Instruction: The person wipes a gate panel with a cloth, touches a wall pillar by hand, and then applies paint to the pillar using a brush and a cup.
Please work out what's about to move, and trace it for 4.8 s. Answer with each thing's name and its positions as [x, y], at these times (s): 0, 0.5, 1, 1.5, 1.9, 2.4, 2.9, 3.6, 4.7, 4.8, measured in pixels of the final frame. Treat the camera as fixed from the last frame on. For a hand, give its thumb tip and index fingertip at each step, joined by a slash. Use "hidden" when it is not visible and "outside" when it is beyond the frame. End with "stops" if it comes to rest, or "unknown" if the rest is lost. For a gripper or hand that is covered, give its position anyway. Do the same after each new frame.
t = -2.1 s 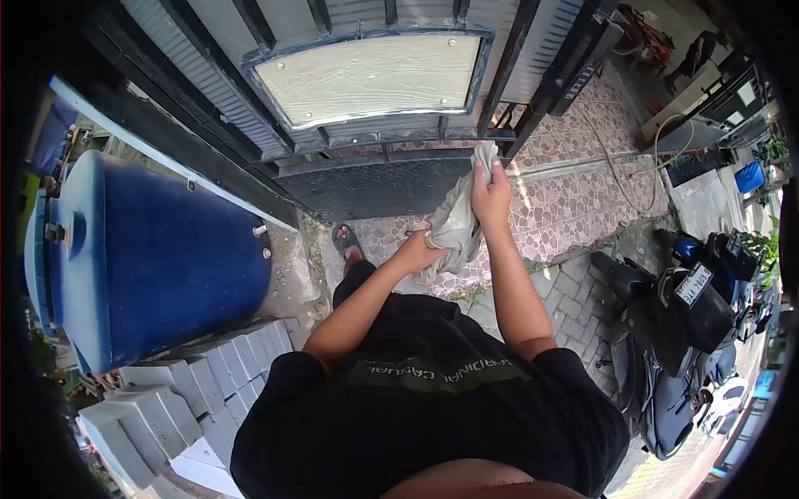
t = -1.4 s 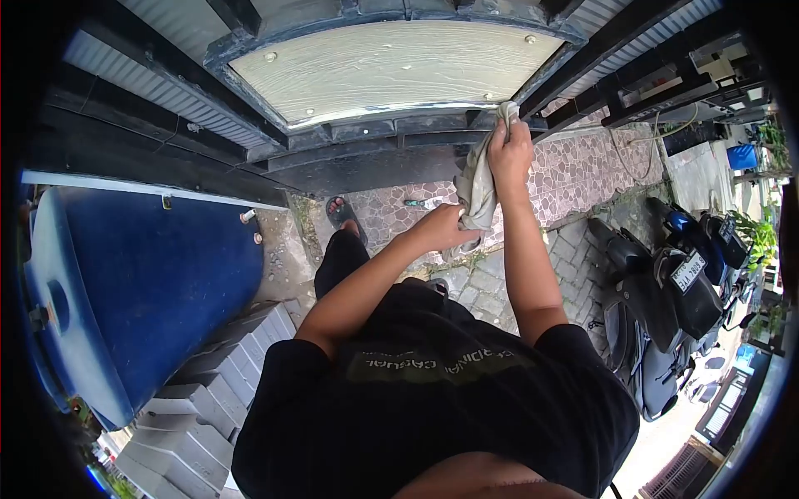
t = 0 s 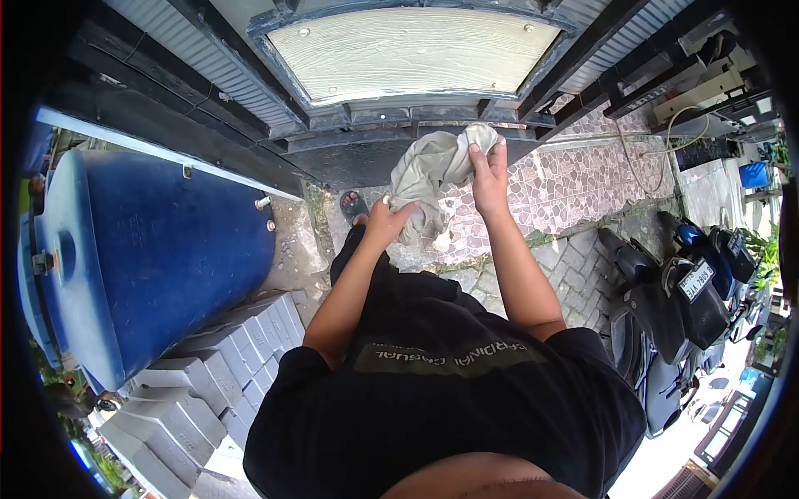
light grey cloth rag: [432, 172] [411, 204] [424, 203] [508, 183] [470, 193] [498, 100] [474, 98] [439, 102] [467, 148] [450, 161]
left hand: [422, 212]/[416, 201] [388, 197]/[394, 175] [366, 182]/[384, 175] [475, 215]/[471, 164] [488, 138]/[489, 127] [484, 134]/[487, 133] [460, 136]/[465, 130] [434, 143]/[438, 138] [473, 159]/[464, 149] [460, 167]/[454, 159]
right hand: [475, 145]/[480, 131] [453, 232]/[472, 196] [488, 212]/[480, 208] [502, 186]/[494, 167] [504, 110]/[509, 108] [499, 109]/[504, 97] [473, 109]/[477, 95] [435, 116]/[440, 99] [490, 105]/[495, 106] [448, 112]/[454, 110]

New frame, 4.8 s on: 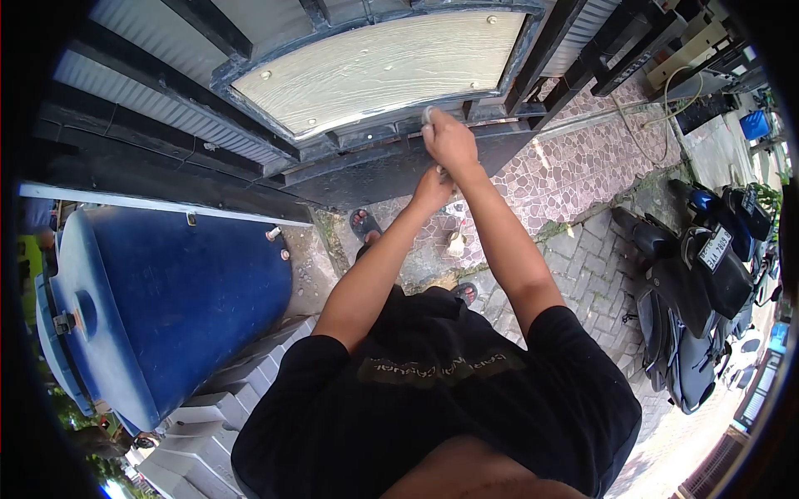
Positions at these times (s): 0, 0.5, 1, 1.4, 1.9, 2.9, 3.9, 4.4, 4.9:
light grey cloth rag: [442, 172] [427, 171] [412, 177] [369, 123] [341, 182] [389, 275] [327, 166] [316, 153] [319, 155]
left hand: [454, 176]/[448, 168] [432, 183]/[426, 175] [423, 180]/[422, 173] [396, 189]/[395, 177] [365, 211]/[362, 205] [364, 247]/[377, 251] [332, 176]/[332, 157] [321, 160]/[329, 144] [322, 167]/[331, 154]
right hand: [430, 125]/[436, 120] [441, 117]/[442, 110] [409, 122]/[410, 108] [364, 134]/[365, 119] [328, 164]/[325, 156] [399, 246]/[399, 243] [328, 159]/[335, 137] [319, 148]/[325, 128] [317, 152]/[322, 132]

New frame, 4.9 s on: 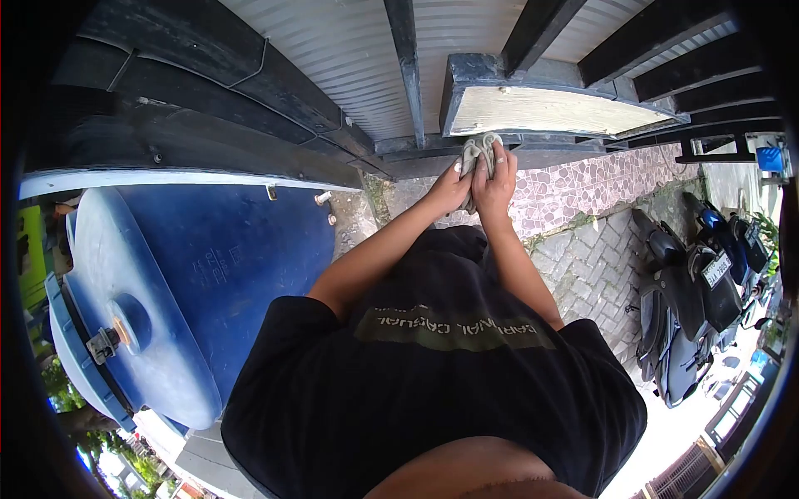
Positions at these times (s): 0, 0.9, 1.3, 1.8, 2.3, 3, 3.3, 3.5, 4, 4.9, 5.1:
light grey cloth rag: [477, 157] [462, 154] [455, 187] [440, 164] [461, 187] [460, 176] [449, 174] [443, 180] [441, 163] [439, 174] [440, 176]
left hand: [474, 168]/[479, 154] [465, 164]/[470, 152] [452, 188]/[455, 171] [439, 171]/[439, 163] [445, 167]/[447, 157] [451, 170]/[451, 153] [439, 172]/[439, 156] [435, 176]/[436, 161] [431, 170]/[431, 154] stops
right hand: [483, 157]/[495, 141] [468, 155]/[475, 136] [466, 177]/[474, 168] [449, 166]/[457, 152] [482, 181]/[483, 174] [485, 142]/[496, 137] [466, 140]/[479, 137] [457, 147]/[471, 140] [454, 142]/[468, 135] [454, 137]/[467, 130] [456, 133]/[469, 129]

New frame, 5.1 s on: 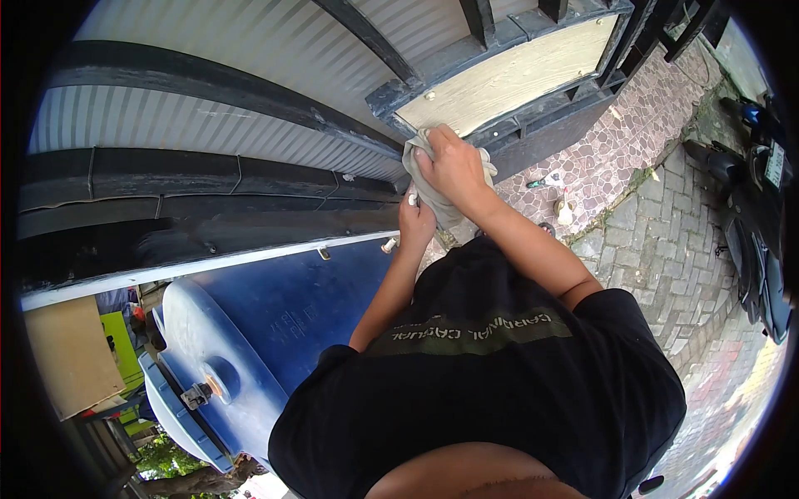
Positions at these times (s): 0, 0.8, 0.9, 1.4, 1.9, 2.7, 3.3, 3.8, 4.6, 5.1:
light grey cloth rag: [431, 193] [418, 194] [434, 201] [440, 201] [440, 189] [476, 178] [456, 177] [461, 173] [456, 219] [456, 194]
left hand: [425, 191]/[425, 174] [410, 205]/[409, 185] [413, 209]/[413, 194] [395, 187]/[397, 173] [404, 179]/[415, 176] [471, 188]/[469, 164] [422, 167]/[440, 155] [456, 187]/[465, 166] [452, 209]/[454, 213] [440, 207]/[447, 205]
right hand: [420, 152]/[430, 143] [421, 174]/[427, 156] [444, 176]/[449, 160] [467, 185]/[468, 171] [469, 150]/[461, 164] [480, 112]/[444, 130] [513, 146]/[494, 153] [458, 139]/[447, 121] [445, 161]/[447, 152] [434, 158]/[436, 147]

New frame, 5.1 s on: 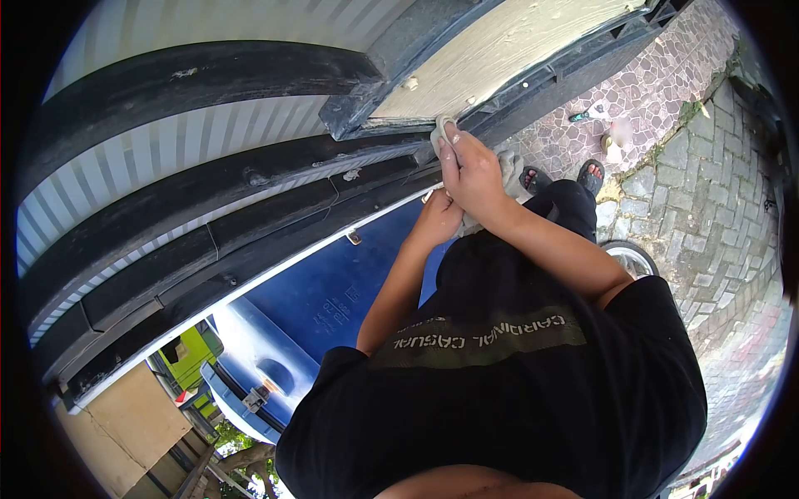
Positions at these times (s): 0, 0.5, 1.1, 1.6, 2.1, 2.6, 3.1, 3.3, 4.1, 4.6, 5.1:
light grey cloth rag: [481, 181] [482, 215] [486, 182] [497, 199] [499, 198] [487, 209] [525, 193] [518, 187] [523, 170] [523, 171] [517, 167]
left hand: [465, 194]/[474, 188] [477, 198]/[480, 201] [460, 196]/[468, 188] [445, 199]/[450, 181] [444, 207]/[453, 199] [437, 207]/[445, 196] [444, 215]/[433, 195] [446, 210]/[423, 184] [444, 203]/[429, 182] [444, 210]/[426, 186] [435, 210]/[412, 182]
right hand: [445, 145]/[446, 128] [460, 146]/[462, 131] [431, 148]/[431, 128] [397, 157]/[396, 130] [400, 161]/[397, 132] [380, 171]/[374, 145] [423, 189]/[423, 144] [411, 192]/[415, 129] [417, 160]/[417, 110] [430, 146]/[414, 122] [415, 134]/[403, 143]

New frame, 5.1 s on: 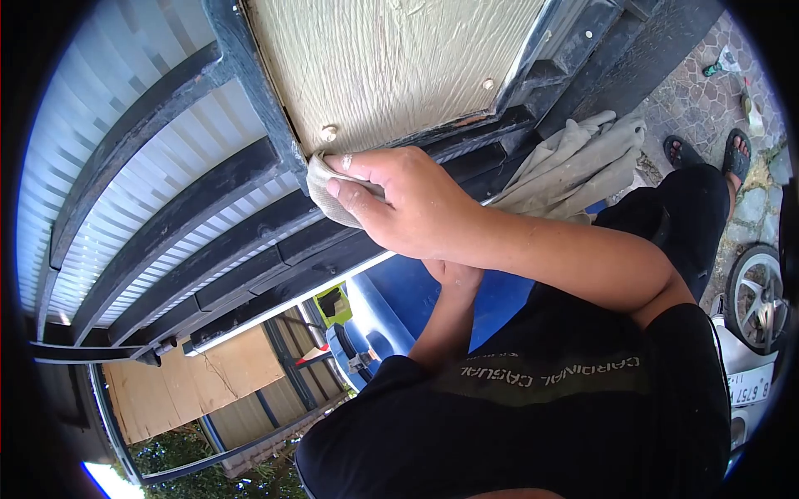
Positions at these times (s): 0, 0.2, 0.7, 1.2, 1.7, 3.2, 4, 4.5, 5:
light grey cloth rag: [559, 172] [553, 174] [434, 175] [582, 206] hidden [432, 185] [554, 198] hidden hidden
left hand: [453, 234]/[433, 199] [437, 241]/[426, 203] [483, 226]/[492, 208] [608, 260]/[596, 205] [742, 235]/[745, 197] [570, 199]/[560, 178] [665, 387]/[682, 348] unknown
right hand: [336, 189]/[343, 193] [326, 180]/[331, 185] [373, 145]/[357, 121] [517, 221]/[497, 145] unknown

